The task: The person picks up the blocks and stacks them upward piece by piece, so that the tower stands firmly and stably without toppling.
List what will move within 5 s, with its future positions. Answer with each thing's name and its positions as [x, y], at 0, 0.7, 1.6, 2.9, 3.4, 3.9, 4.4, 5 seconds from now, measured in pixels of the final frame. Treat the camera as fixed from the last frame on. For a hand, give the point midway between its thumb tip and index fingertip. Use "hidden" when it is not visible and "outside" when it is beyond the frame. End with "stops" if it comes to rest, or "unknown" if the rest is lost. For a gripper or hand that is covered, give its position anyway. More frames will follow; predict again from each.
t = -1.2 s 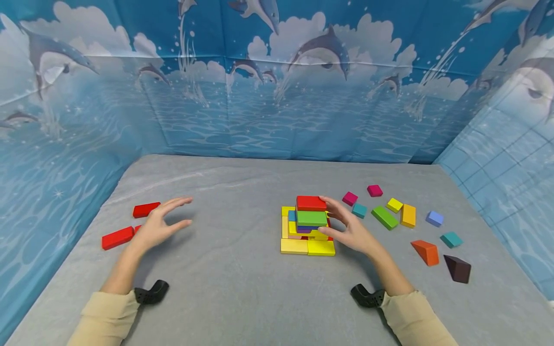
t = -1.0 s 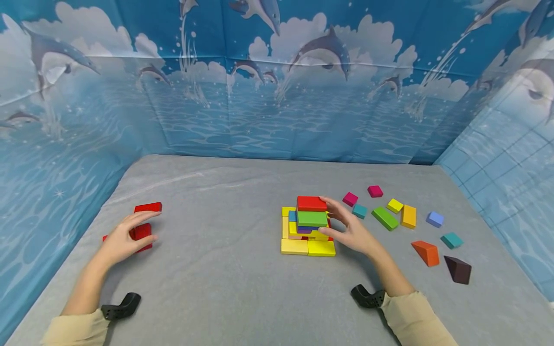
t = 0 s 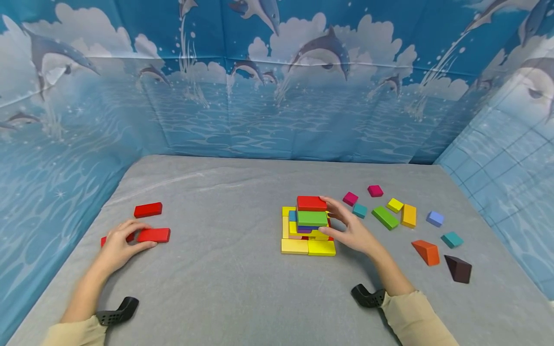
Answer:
red rectangular block: [154, 235] [268, 212] [312, 214] stops
red rectangular block: [148, 210] [148, 210] [148, 210] [148, 210] [148, 210] [148, 210] [150, 208] [237, 187]
left hand: [163, 235] [274, 213] [314, 217] [260, 201] [148, 205] [145, 209] [154, 210] [239, 190]

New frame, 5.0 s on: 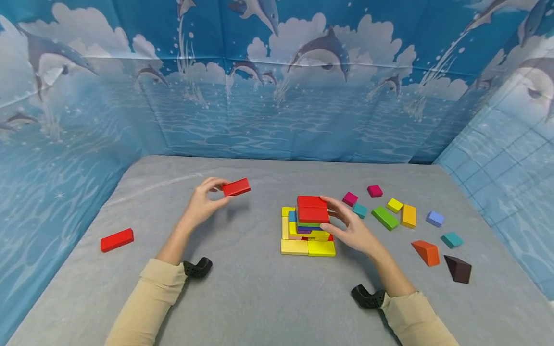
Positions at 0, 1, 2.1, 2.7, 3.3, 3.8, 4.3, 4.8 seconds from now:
red rectangular block: [236, 187] [311, 197] stops
red rectangular block: [117, 240] [117, 240] [117, 240] [116, 239] [137, 226] [235, 201] [296, 211] [310, 212]
left hand: [238, 190] [315, 198] [190, 204] [131, 235] [148, 227] [245, 203] [305, 212] [315, 216]

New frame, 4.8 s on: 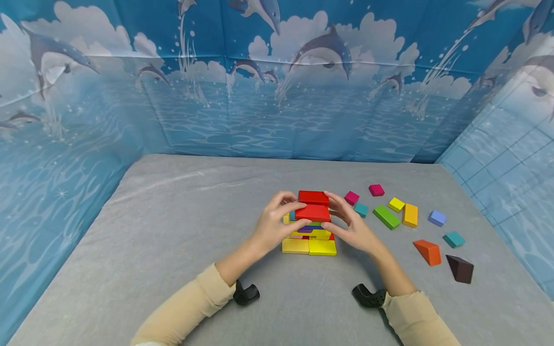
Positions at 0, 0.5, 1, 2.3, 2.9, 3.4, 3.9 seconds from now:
teal square block: [361, 210] [361, 210] [361, 210] [361, 210] [361, 211] [333, 190] [309, 194]
left hand: [316, 215] [320, 213] [320, 207] [317, 204] stops
right hand: [333, 209] [333, 209] [333, 208] [369, 207] [368, 208] [343, 193] [319, 195]

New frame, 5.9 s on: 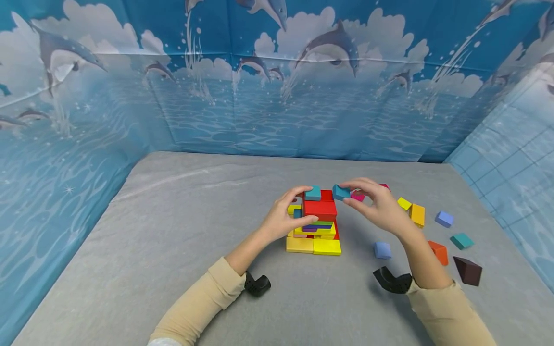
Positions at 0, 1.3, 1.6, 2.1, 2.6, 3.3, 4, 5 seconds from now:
blue-teal square block: [341, 192] [329, 192] stops
magenta square block: [357, 197] [357, 197] [355, 199] [355, 190] [326, 199] [315, 204] stops
magenta square block: [385, 186] [385, 186] [385, 186] [385, 186] [385, 186] [385, 186] [385, 186] [373, 191]
right hand: [351, 196] [368, 194] [365, 198] [364, 193] [338, 202] [326, 209] [376, 178] [379, 190]

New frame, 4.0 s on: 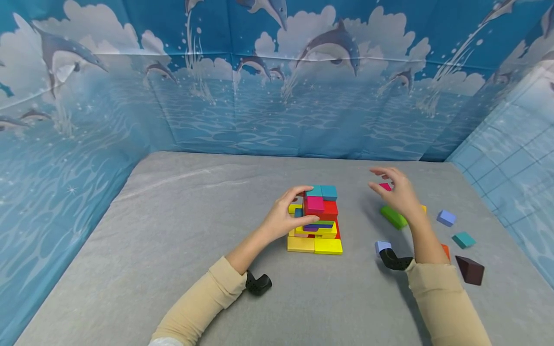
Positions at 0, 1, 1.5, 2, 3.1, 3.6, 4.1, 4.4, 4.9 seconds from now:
magenta square block: [384, 187] [374, 190] [351, 180] [334, 204] stops
lavender square block: [383, 247] [383, 247] [383, 247] [383, 247] [383, 247] [383, 247] [380, 247] [376, 245] [361, 199]
right hand: [377, 177] [380, 189] [361, 183] [345, 208] [342, 207] [381, 231] [380, 249] [380, 246] [367, 203]

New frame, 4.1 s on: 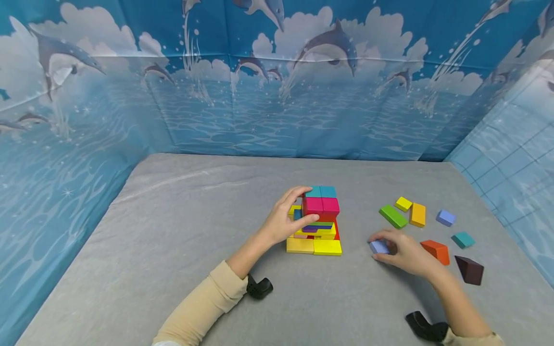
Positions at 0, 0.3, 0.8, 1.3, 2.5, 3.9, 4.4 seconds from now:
lavender square block: [379, 247] [374, 245] [359, 199] [315, 187] stops
yellow square block: [403, 204] [403, 204] [403, 204] [403, 204] [403, 204] [331, 188] [330, 188]
right hand: [379, 250] [379, 246] [365, 204] [325, 189] [407, 189] [341, 190] [338, 190]

